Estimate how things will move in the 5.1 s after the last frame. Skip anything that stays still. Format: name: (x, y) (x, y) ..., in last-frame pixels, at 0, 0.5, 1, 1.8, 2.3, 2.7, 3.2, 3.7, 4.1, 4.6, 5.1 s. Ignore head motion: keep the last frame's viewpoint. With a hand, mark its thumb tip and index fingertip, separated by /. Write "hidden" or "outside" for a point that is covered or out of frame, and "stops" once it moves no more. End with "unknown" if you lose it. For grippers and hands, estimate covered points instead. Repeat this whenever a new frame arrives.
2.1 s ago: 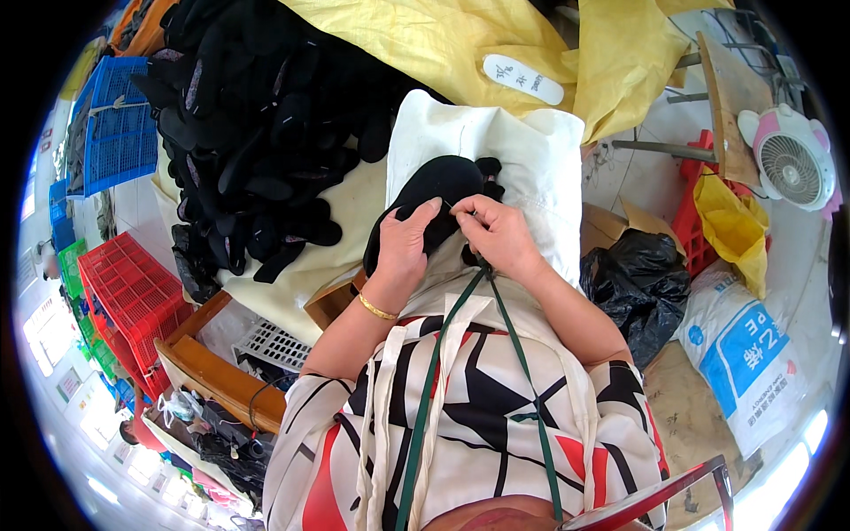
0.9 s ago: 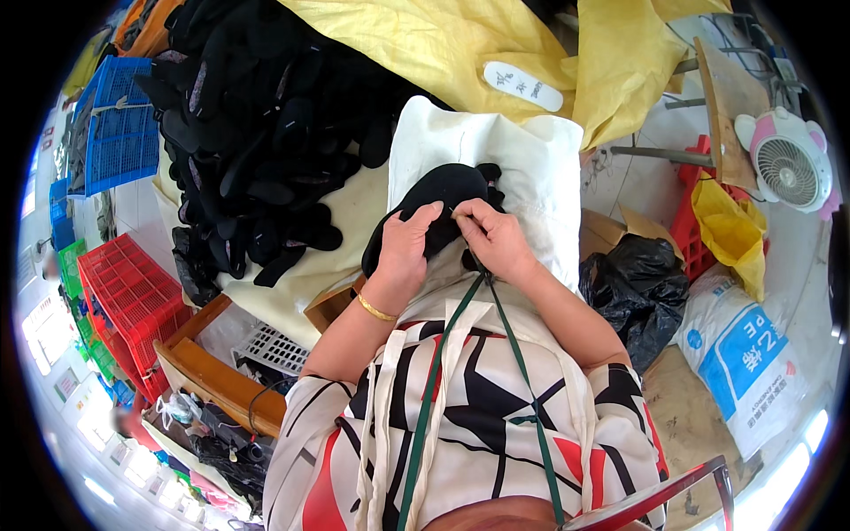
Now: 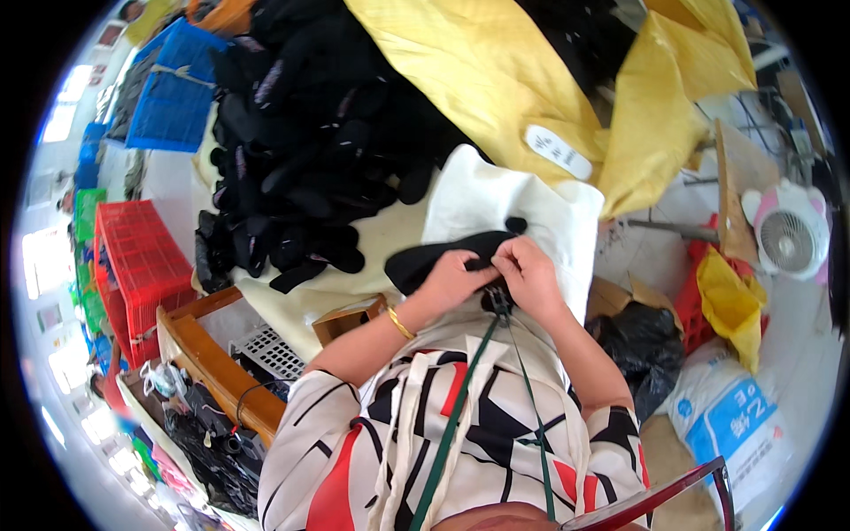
black cloth shoe: (445, 260) (514, 255) (505, 271) (512, 276) (514, 271) (510, 269) stops
sewing needle with black thread: (488, 254) (502, 274) (516, 294) (619, 316) (512, 311) (516, 295) (506, 302) (508, 304) (515, 306) (520, 309) hidden
small black bow with silver buckle: hidden (522, 266) (500, 287) (490, 295) (498, 298) (495, 293) (495, 294) (499, 303) (509, 306) (513, 307) hidden
left hand: (499, 272)/(493, 275) (524, 277)/(522, 265) (508, 301)/(500, 288) (498, 301)/(494, 287) (499, 288)/(499, 293) (493, 284)/(494, 292) (492, 284)/(495, 291) (500, 294)/(498, 291) (509, 306)/(504, 301) stops
right hand: (500, 257)/(506, 258) (558, 275)/(549, 283) (528, 288)/(523, 295) (628, 315)/(622, 318) (523, 319)/(517, 317) (522, 309)/(517, 306) (514, 315)/(511, 310) (513, 314)/(509, 314) (515, 312)/(511, 315) (520, 315)/(515, 314) (517, 307)/(515, 306)

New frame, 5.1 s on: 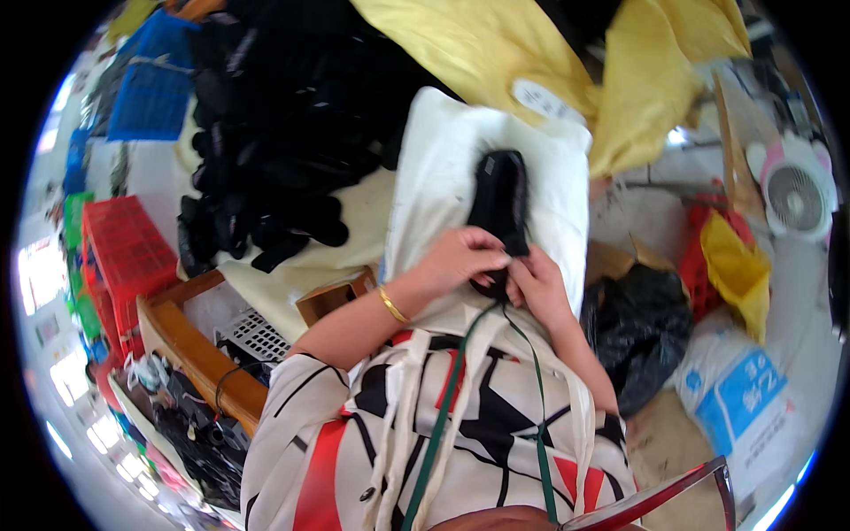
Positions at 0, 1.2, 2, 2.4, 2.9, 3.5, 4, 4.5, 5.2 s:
sewing needle with black thread: hidden (537, 249) (489, 240) (489, 268) (488, 268) (469, 260) (466, 254) (569, 186) (485, 272)
left hand: (506, 257)/(503, 254) (496, 276)/(497, 266) (463, 278)/(476, 270) (458, 287)/(475, 277) (462, 281)/(476, 275) (464, 285)/(479, 277) (465, 281)/(478, 274) (472, 279)/(477, 270) (469, 276)/(467, 264)
right hand: (512, 262)/(508, 261) (549, 232)/(539, 243) (496, 255)/(491, 253) (503, 279)/(498, 271) (503, 277)/(497, 270) (485, 259)/(486, 251) (470, 248)/(474, 248) (565, 185)/(554, 186) (497, 282)/(496, 278)

